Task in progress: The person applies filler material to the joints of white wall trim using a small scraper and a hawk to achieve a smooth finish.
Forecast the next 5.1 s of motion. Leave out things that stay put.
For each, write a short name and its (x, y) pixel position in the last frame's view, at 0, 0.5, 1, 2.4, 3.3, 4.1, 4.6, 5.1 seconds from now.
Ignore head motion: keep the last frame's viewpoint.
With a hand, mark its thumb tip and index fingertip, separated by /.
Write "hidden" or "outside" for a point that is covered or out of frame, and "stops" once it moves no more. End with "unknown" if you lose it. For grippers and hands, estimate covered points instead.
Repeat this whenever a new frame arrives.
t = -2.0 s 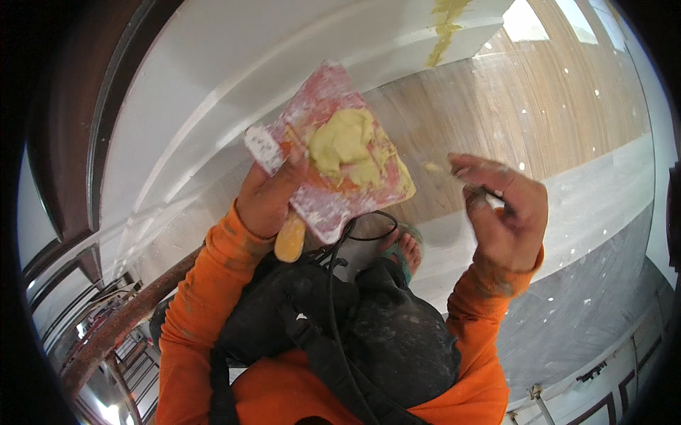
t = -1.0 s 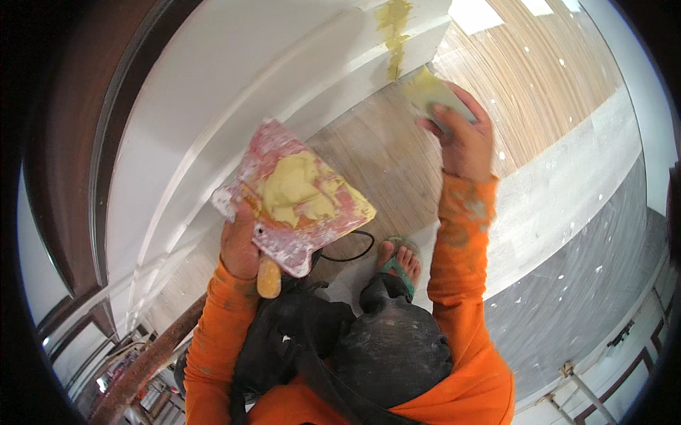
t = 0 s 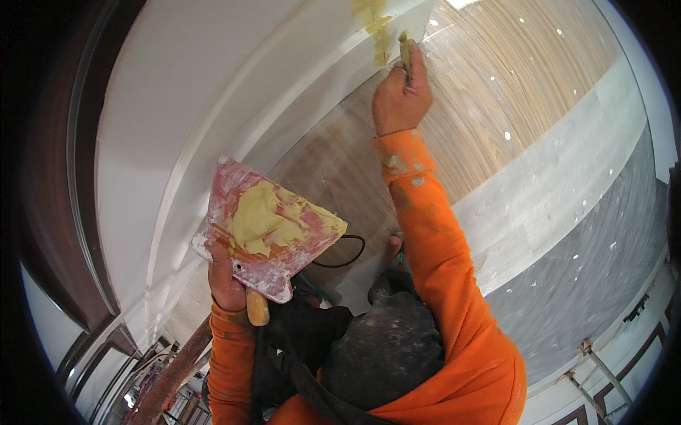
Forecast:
small flat scraper: (405, 53) (396, 59) (402, 63) (404, 58) (401, 63) (375, 72) (386, 83) (392, 72)
right hand: (397, 68)/(406, 46) (387, 76)/(394, 55) (395, 83)/(397, 60) (396, 80)/(396, 56) (391, 83)/(393, 57) (384, 91)/(382, 68) (382, 101)/(384, 79) (386, 93)/(388, 70)

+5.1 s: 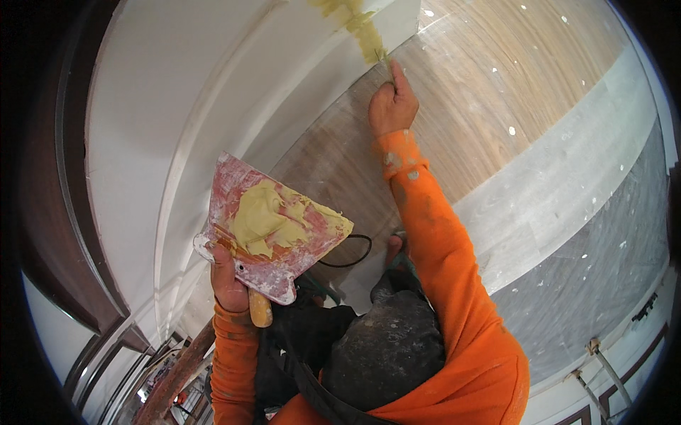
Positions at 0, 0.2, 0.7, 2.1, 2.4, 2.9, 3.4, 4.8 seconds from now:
red plastic hawk with yellow filler and wooden-handled knife: (266, 226) (266, 225) (256, 231) (257, 231) (261, 229) (278, 220) (276, 223) (284, 227)
small flat scraper: (386, 67) (360, 71) (365, 69) (357, 85) (386, 75) (396, 167) (388, 266) (423, 187)
left hand: (209, 246)/(234, 216) (211, 244)/(234, 214) (201, 249)/(226, 219) (204, 251)/(230, 221) (206, 249)/(231, 220) (221, 236)/(252, 208) (208, 234)/(256, 184) (209, 232)/(252, 191)
right hand: (381, 89)/(382, 65) (360, 86)/(368, 58) (367, 88)/(366, 64) (357, 98)/(360, 73) (389, 85)/(391, 68) (418, 182)/(396, 162) (407, 289)/(397, 297) (444, 201)/(428, 162)

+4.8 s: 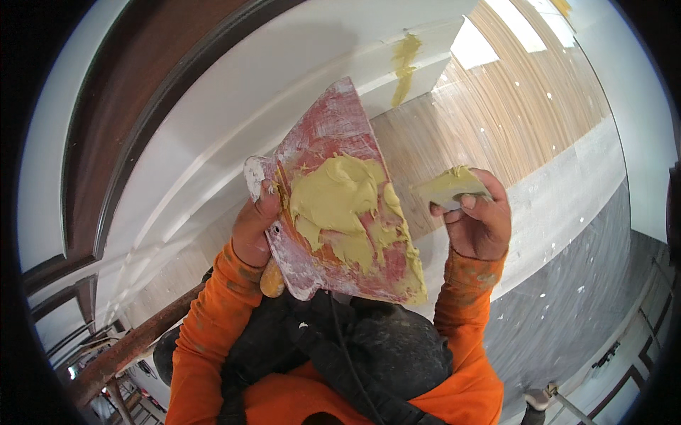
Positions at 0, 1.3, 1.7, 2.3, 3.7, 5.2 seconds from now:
red plastic hawk with yellow filler and wooden-handled knife: (333, 204) (345, 216) (343, 212) (313, 198) (337, 183) (284, 210)
small flat scraper: (452, 189) (406, 176) (415, 162) (407, 220) (439, 187) (412, 111)
left hand: (267, 185)/(306, 170) (295, 176)/(346, 163) (295, 188)/(331, 167) (258, 176)/(299, 156) (305, 215)/(309, 176) (237, 211)/(249, 189)
right hand: (463, 201)/(459, 173) (412, 209)/(417, 205) (438, 186)/(432, 177) (428, 215)/(416, 192) (452, 186)/(455, 173) (407, 117)/(416, 110)

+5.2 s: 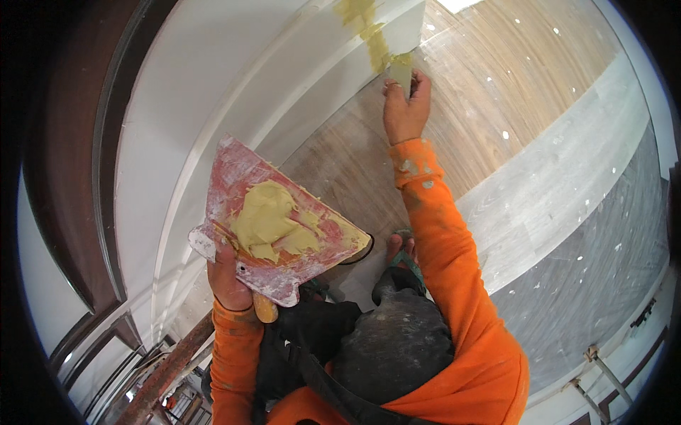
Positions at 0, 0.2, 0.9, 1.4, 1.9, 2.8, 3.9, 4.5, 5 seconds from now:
red plastic hawk with yellow filler and wooden-handled knife: (269, 225) (261, 229) (265, 225) (271, 219) (269, 223) (273, 221) (276, 222) (279, 220) (291, 200)
small flat scraper: (399, 74) (392, 76) (366, 84) (397, 84) (393, 80) (392, 76) (392, 60) (421, 35) (393, 205)
left hand: (218, 241)/(230, 211) (210, 247)/(224, 217) (212, 241)/(225, 213) (219, 236)/(234, 207) (217, 239)/(233, 211) (225, 238)/(233, 211) (227, 239)/(237, 209) (223, 231)/(237, 204) (226, 197)/(260, 168)
right hand: (395, 82)/(405, 71) (381, 82)/(394, 70) (365, 100)/(371, 79) (397, 86)/(401, 81) (396, 79)/(393, 78) (396, 74)/(393, 70) (396, 55)/(391, 52) (429, 44)/(418, 30) (397, 222)/(389, 193)

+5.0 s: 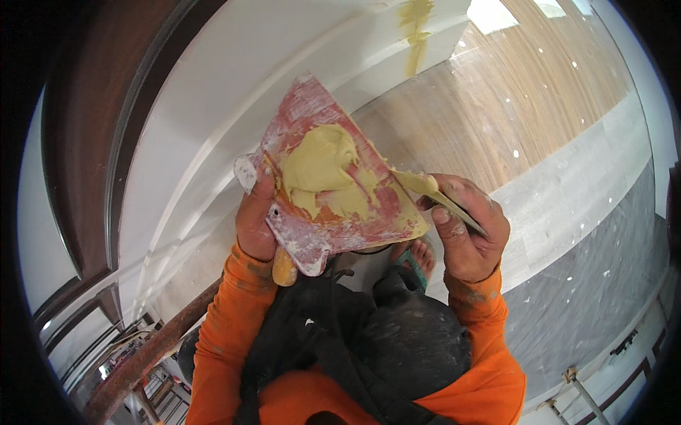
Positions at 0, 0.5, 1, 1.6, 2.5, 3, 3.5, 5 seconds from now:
red plastic hawk with yellow filler and wooden-handled knife: (325, 183) (321, 181) (316, 178) (304, 179) (276, 200) (281, 199) (283, 198) (286, 197)
small flat scraper: (436, 197) (412, 200) (461, 159) (456, 204) (414, 90) (410, 81) (417, 96) (412, 80)
left hand: (259, 169)/(295, 147) (257, 173)/(295, 146) (247, 177)/(280, 145) (242, 179)/(270, 150) (218, 204)/(242, 174) (219, 202)/(247, 173) (220, 201)/(249, 171) (224, 199)/(254, 170)
right hand: (435, 213)/(436, 185) (440, 219)/(423, 207) (471, 189)/(461, 161) (486, 205)/(471, 190) (417, 93)/(416, 85) (397, 83)/(399, 79) (413, 103)/(410, 99) (403, 84)/(400, 77)

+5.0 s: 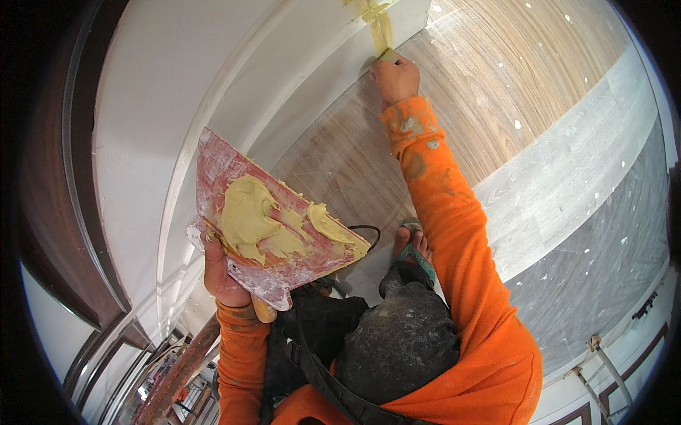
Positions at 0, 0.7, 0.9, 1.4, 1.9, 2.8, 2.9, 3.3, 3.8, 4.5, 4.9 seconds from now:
red plastic hawk with yellow filler and wooden-handled knife: (263, 222) (261, 226) (269, 222) (271, 218) (273, 213) (270, 217) stops
small flat scraper: (388, 57) (424, 85) (417, 86) (391, 67) (389, 55) (394, 64) (394, 61) (401, 49) (412, 69) (398, 63) (397, 62)
right hand: (379, 64)/(376, 57) (421, 91)/(418, 81) (416, 89)/(413, 84) (390, 68)/(386, 66) (396, 45)/(391, 45) (400, 62)/(395, 59) (399, 59)/(395, 57) (406, 40)/(403, 41) (420, 64)/(415, 64) (401, 61)/(397, 52) (402, 60)/(399, 50)

